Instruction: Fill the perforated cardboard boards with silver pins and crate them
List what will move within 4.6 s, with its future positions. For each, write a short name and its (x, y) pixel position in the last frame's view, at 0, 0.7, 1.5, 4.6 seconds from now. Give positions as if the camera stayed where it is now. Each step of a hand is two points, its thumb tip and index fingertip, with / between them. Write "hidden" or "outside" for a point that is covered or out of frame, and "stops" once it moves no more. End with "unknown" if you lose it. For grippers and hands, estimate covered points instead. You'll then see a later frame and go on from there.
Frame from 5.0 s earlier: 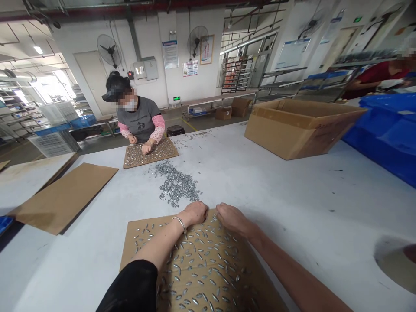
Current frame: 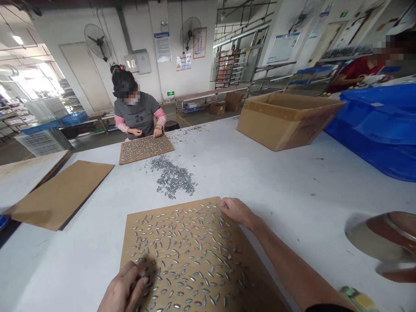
left hand: (147, 275)/(148, 284) (146, 281)/(146, 290) (143, 282)/(144, 290) (161, 248)/(157, 250)
right hand: (225, 206)/(223, 210) (220, 221)/(221, 227) (194, 192)/(196, 187) (202, 230)/(200, 232)

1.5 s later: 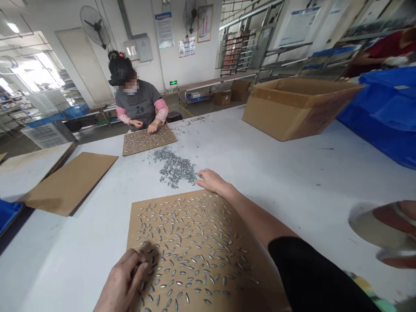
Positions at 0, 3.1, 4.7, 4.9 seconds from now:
handful of silver pins: hidden (157, 250) (176, 295) (176, 294)
left hand: (148, 261)/(149, 268) (164, 233)/(161, 234) (186, 275)/(181, 274) (186, 273)/(182, 273)
right hand: (197, 181)/(198, 177) (204, 217)/(202, 219) unknown

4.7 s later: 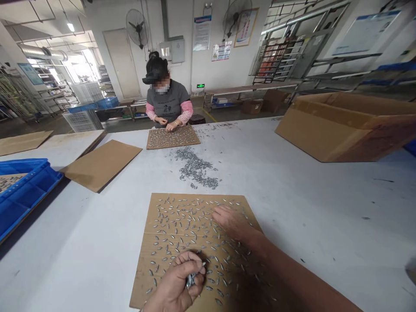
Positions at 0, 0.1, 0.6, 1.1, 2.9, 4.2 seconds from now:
handful of silver pins: (190, 280) (190, 279) (196, 276) (201, 261) hidden (198, 234)
left hand: (203, 265)/(196, 264) (203, 264)/(196, 263) (208, 261)/(202, 261) (208, 242)/(203, 245) unknown

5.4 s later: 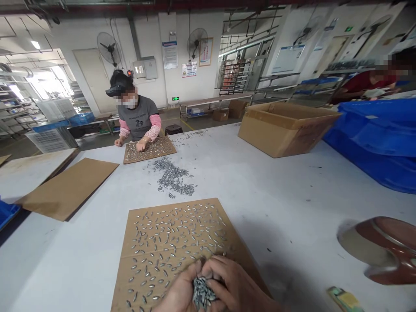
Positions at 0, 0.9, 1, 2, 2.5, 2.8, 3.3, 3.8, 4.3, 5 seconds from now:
handful of silver pins: (203, 292) (192, 281) (192, 280) (189, 279) (191, 283) (192, 286) (208, 298) (225, 303) (215, 297) (208, 290)
left hand: (205, 263)/(211, 271) (198, 259)/(203, 261) (197, 258)/(201, 260) (195, 258)/(197, 258) (194, 262)/(197, 262) (193, 263)/(197, 262) (205, 272)/(208, 274) (226, 278)/(228, 278) (217, 273)/(221, 274) (211, 268)/(212, 267)
right hand: (211, 281)/(208, 284) (213, 209)/(210, 211) (215, 206)/(212, 209) (222, 210)/(225, 218) (224, 215)/(223, 220) (224, 217)/(222, 221) (217, 291)/(208, 291) (232, 267)/(234, 275) (233, 236)/(230, 237) (230, 226)/(230, 234)

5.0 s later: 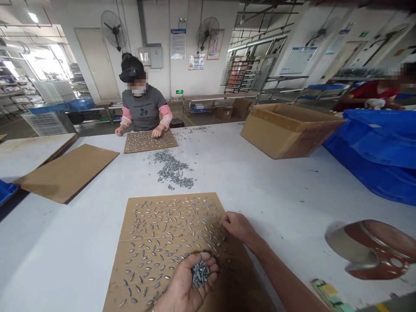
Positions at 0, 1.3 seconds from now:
right hand: (225, 219)/(225, 226) (217, 208)/(218, 216)

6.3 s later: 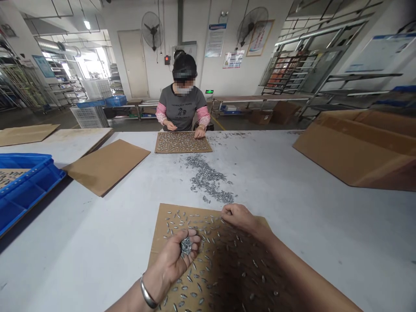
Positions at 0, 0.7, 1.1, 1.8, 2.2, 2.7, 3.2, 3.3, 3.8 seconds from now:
handful of silver pins: (187, 246) (197, 260) (203, 261) (186, 251) (185, 252) (181, 250) (175, 261) (171, 261) (170, 265)
left hand: (192, 231)/(193, 233) (197, 236)/(202, 243) (208, 246)/(212, 247) (191, 232)/(190, 237) (195, 236)/(188, 237) (185, 234)/(184, 236) (179, 243)/(178, 245) stops
right hand: (227, 215)/(226, 220) (205, 256)/(198, 255) (221, 231)/(221, 236) (205, 211)/(203, 216) (193, 237)/(189, 241) (194, 218)/(194, 222) (197, 204)/(195, 206) (206, 209)/(205, 213) (206, 214)/(204, 217)

